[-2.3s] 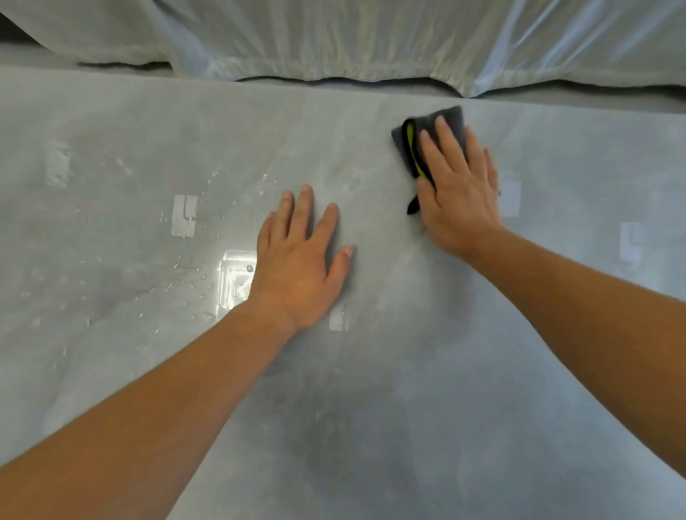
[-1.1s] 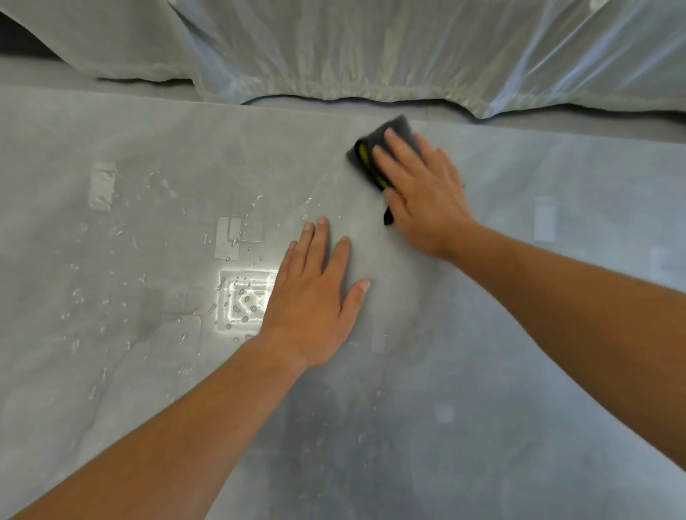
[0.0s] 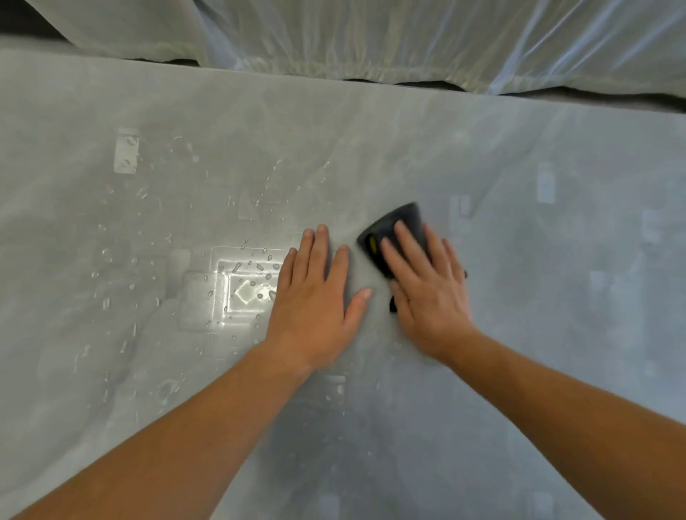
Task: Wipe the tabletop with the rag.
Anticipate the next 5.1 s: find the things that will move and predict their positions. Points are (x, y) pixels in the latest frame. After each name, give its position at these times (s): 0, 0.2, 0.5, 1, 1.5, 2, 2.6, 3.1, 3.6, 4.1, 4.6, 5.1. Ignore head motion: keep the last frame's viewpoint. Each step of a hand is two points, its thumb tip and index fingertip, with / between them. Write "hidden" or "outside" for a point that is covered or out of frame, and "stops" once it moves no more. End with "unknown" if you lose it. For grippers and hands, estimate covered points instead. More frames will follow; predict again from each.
dark gray folded rag: (397, 242) (414, 238) (375, 301) (378, 344) (385, 368) (388, 393) (361, 321) (351, 372) (346, 454) (366, 491) (335, 500) (254, 477)
left hand: (365, 285)/(343, 241) (363, 306)/(349, 263) (349, 344)/(331, 305) (336, 389)/(309, 333) (342, 395)/(308, 333) (325, 415)/(306, 361) (292, 456)/(274, 389) (287, 467)/(269, 396) outside/(266, 450) outside/(265, 455) outside/(223, 468) (195, 480)/(188, 415)
right hand: (395, 281)/(389, 240) (419, 271)/(406, 232) (381, 341)/(365, 297) (390, 382)/(369, 344) (403, 405)/(382, 367) (390, 426)/(386, 381) (350, 350)/(349, 306) (347, 405)/(342, 362) (339, 497)/(338, 448) outside/(359, 483) outside/(329, 491) outside/(243, 477)

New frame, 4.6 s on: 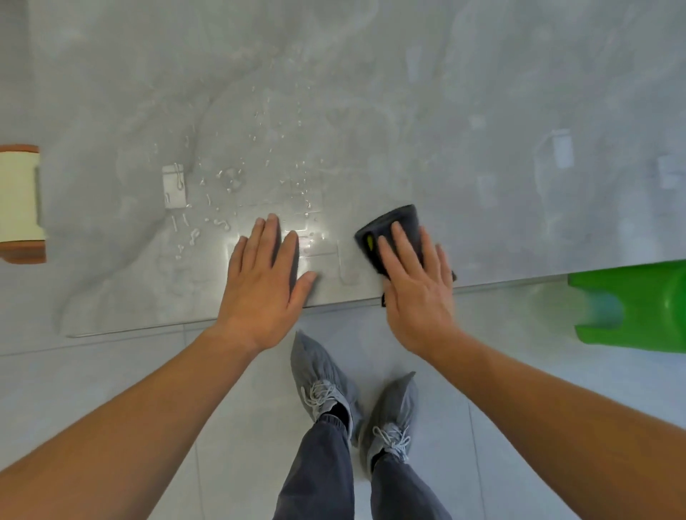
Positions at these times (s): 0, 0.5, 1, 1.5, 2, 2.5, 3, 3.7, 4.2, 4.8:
dark gray folded rag: (392, 241) (319, 233) (304, 198) (305, 166) (302, 116) (315, 70) (329, 1) outside outside outside
left hand: (310, 267)/(290, 230) (271, 220)/(252, 187) (255, 193)/(246, 176) (255, 162)/(248, 153) (245, 99)/(236, 85) (253, 36)/(241, 26) (253, 10)/(239, 6) (236, 3)/outside outside (206, 20)/(182, 3)
right hand: (390, 278)/(386, 234) (329, 273)/(310, 232) (319, 235)/(296, 197) (309, 201)/(297, 168) (313, 149)/(296, 120) (335, 100)/(310, 72) (345, 32)/(323, 2) outside outside outside

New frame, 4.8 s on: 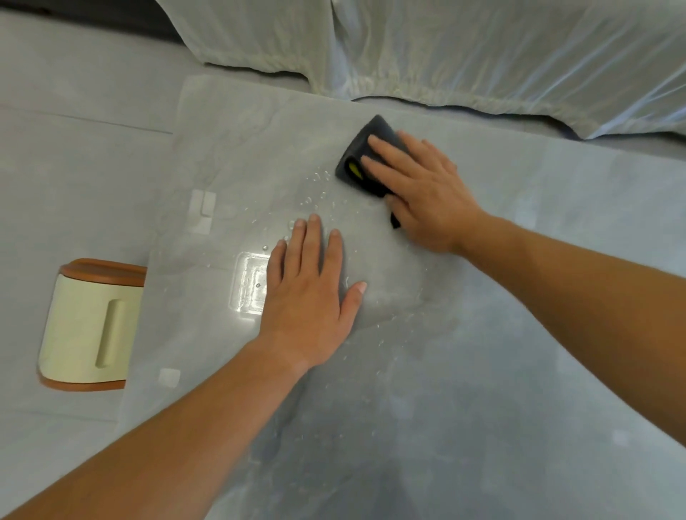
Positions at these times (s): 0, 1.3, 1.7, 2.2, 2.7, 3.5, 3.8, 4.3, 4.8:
dark gray folded rag: (377, 158) (379, 301) (361, 343) (351, 421) (345, 477) outside outside (295, 497) (321, 442)
left hand: (357, 277)/(331, 229) (338, 345)/(317, 283) (307, 393)/(287, 336) (295, 440)/(277, 376) (268, 509)/(256, 447) outside/(228, 497) outside/(208, 504) outside/(194, 500) outside/(201, 475)
right hand: (391, 196)/(368, 158) (390, 344)/(373, 302) (365, 386)/(353, 344) (357, 464)/(342, 419) outside/(337, 479) outside outside/(316, 517) outside/(290, 481) (315, 476)/(316, 425)

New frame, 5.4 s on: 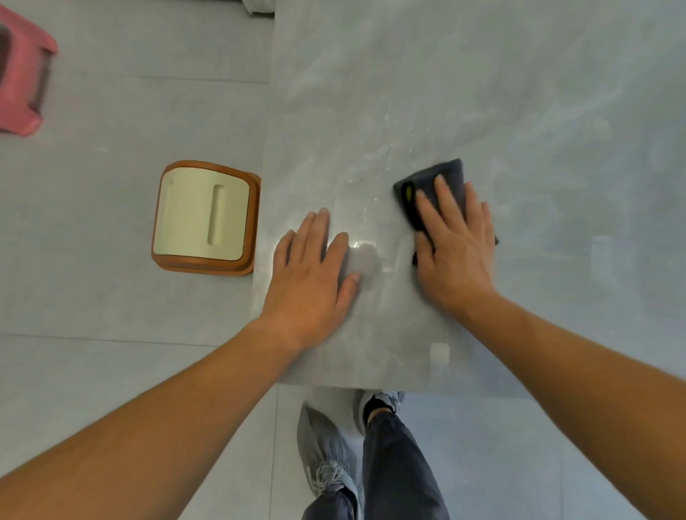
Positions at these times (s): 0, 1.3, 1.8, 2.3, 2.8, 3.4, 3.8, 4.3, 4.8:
dark gray folded rag: (433, 197) (435, 56) outside outside outside outside outside (362, 1) (370, 100)
left hand: (354, 270)/(341, 238) (354, 114)/(346, 95) (340, 99)/(332, 73) (345, 98)/(333, 78) (346, 97)/(334, 74) (344, 94)/(333, 74) (343, 101)/(328, 76) (341, 130)/(323, 98) (337, 131)/(320, 100)
right hand: (421, 233)/(421, 193) (429, 86)/(428, 49) (429, 22)/outside outside (343, 20)/outside outside (325, 4)/outside (372, 35)/(355, 6) (391, 133)/(366, 103)

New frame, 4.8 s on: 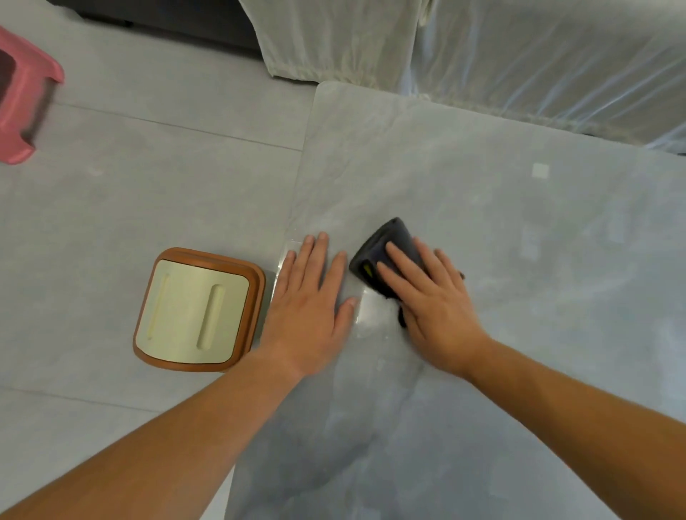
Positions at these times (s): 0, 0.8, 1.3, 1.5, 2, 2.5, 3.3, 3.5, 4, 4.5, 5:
dark gray folded rag: (388, 258) (337, 176) (323, 249) (389, 236) (399, 264) (355, 262) (338, 318) (387, 304) (382, 370) (285, 341) (323, 419)
left hand: (352, 293)/(337, 248) (338, 338)/(322, 290) (332, 365)/(314, 318) (335, 371)/(315, 322) (337, 370)/(316, 321) (330, 414)/(309, 360) (309, 444)/(292, 384) (315, 464)/(302, 399) (304, 514)/(293, 444) outside/(285, 466) outside/(284, 478)
right hand: (405, 297)/(383, 260) (346, 215)/(326, 176) (349, 285)/(317, 254) (410, 270)/(386, 239) (414, 302)/(393, 264) (367, 297)/(349, 259) (367, 352)/(338, 321) (390, 345)/(383, 303) (381, 414)/(377, 369) (303, 381)/(280, 343) (345, 463)/(318, 425)

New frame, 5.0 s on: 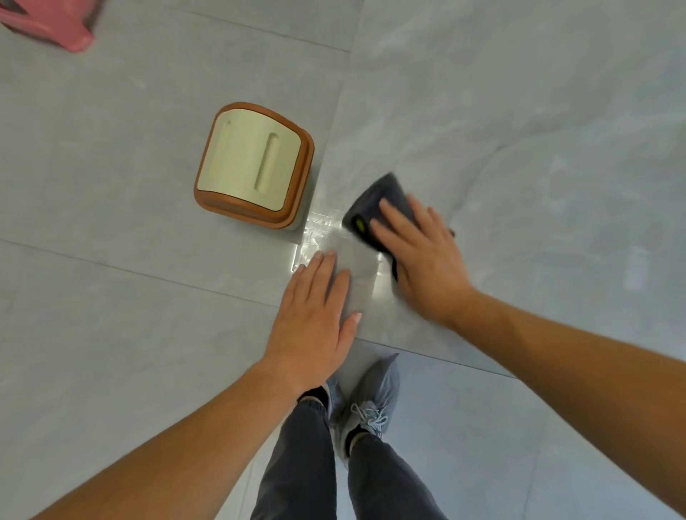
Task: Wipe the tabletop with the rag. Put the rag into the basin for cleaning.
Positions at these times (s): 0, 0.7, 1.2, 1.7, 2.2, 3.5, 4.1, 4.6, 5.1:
dark gray folded rag: (382, 213) (391, 267) (336, 280) (347, 299) (363, 290) (574, 367) outside outside outside
left hand: (356, 309)/(342, 268) (333, 309)/(302, 266) (301, 295)/(303, 277) (307, 248)/(319, 248) (318, 268)/(302, 238) (585, 343)/(549, 322) outside outside outside
right hand: (399, 256)/(376, 220) (385, 300)/(379, 260) (347, 316)/(326, 281) (355, 333)/(337, 299) (354, 326)/(351, 286) (588, 351)/(594, 348) outside outside outside

